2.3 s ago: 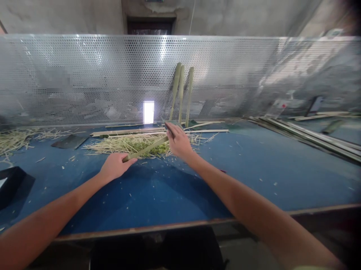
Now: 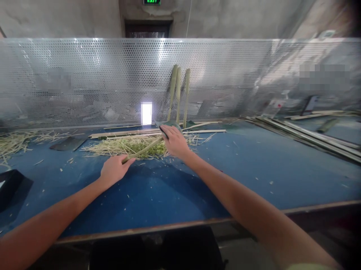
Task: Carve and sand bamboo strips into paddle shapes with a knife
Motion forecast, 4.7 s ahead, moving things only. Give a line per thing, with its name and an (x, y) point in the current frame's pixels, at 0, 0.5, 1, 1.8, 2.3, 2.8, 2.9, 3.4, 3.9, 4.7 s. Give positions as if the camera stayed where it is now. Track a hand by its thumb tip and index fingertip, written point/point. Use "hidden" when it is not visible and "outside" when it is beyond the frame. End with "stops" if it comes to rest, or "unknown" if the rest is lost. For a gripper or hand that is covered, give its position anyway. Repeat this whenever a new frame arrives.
maroon sandpaper sheet with green back: (168, 130) (167, 133) (167, 132) (162, 147) (158, 155) stops
left hand: (134, 157)/(127, 167) (134, 159)/(127, 167) (130, 155)/(122, 162) (126, 158)/(112, 161) (127, 158)/(112, 161) (128, 157)/(113, 161) (129, 157)/(115, 161) (129, 157)/(118, 158) (137, 162)/(126, 164) (131, 157)/(118, 164)
right hand: (163, 131)/(159, 124) (160, 133)/(155, 129) (157, 135)/(153, 131) (161, 133)/(160, 136) (164, 130)/(161, 133) (160, 134)/(158, 134) (151, 149)/(152, 144) (162, 145)/(164, 148) (149, 152)/(149, 153) (165, 141)/(164, 140)

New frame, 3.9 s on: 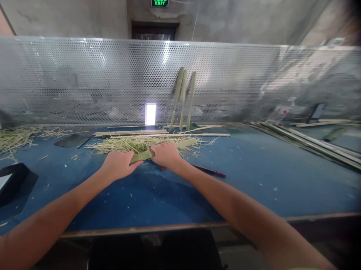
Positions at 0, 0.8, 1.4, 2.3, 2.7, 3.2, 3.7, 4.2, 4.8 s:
paddle-shaped bamboo strip: (146, 154) (146, 148) (144, 143) (142, 147) (142, 147) (143, 148) (143, 146) (143, 148) (143, 143)
left hand: (141, 162)/(130, 163) (136, 156)/(122, 163) (127, 153)/(117, 156) (123, 151)/(117, 149) stops
right hand: (153, 153)/(153, 154) (169, 142)/(168, 141) (178, 141)/(174, 138) (159, 147)/(155, 144) (159, 146)/(155, 144) (159, 144)/(158, 147) (170, 133)/(168, 137) (159, 144)/(157, 147) (172, 130)/(170, 132)

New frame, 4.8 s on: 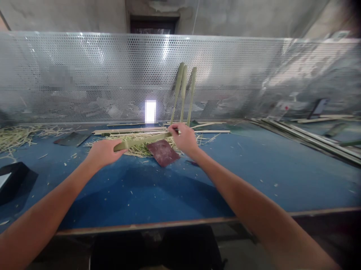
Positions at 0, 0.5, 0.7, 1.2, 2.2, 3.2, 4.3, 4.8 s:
right hand: (172, 127)/(170, 128) (177, 128)/(175, 129) (164, 137)/(161, 137) (163, 141)/(160, 145) (163, 142)/(160, 144) (166, 135)/(166, 139) (166, 137)/(162, 139) (165, 140)/(163, 144)

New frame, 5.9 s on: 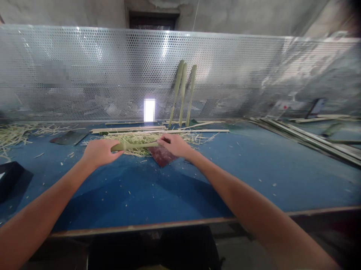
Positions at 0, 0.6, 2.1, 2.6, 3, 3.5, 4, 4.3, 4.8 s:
right hand: (158, 140)/(159, 145) (160, 141)/(160, 146) (159, 147)/(162, 152) (160, 148)/(164, 153) (162, 144)/(166, 148) (160, 143)/(159, 145) (162, 145)/(161, 147) (171, 134)/(170, 135) (165, 137)/(164, 137)

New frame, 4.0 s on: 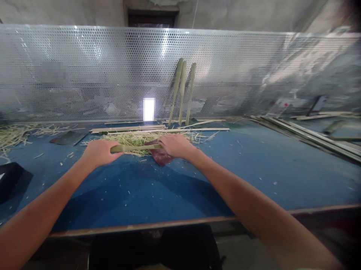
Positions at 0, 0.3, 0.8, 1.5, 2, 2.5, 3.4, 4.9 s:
right hand: (161, 144)/(160, 146) (171, 133)/(170, 134) (164, 136)/(164, 136) (160, 145)/(159, 148) (167, 133)/(168, 138) (160, 143)/(158, 145) (165, 138)/(167, 142) (168, 129)/(167, 131)

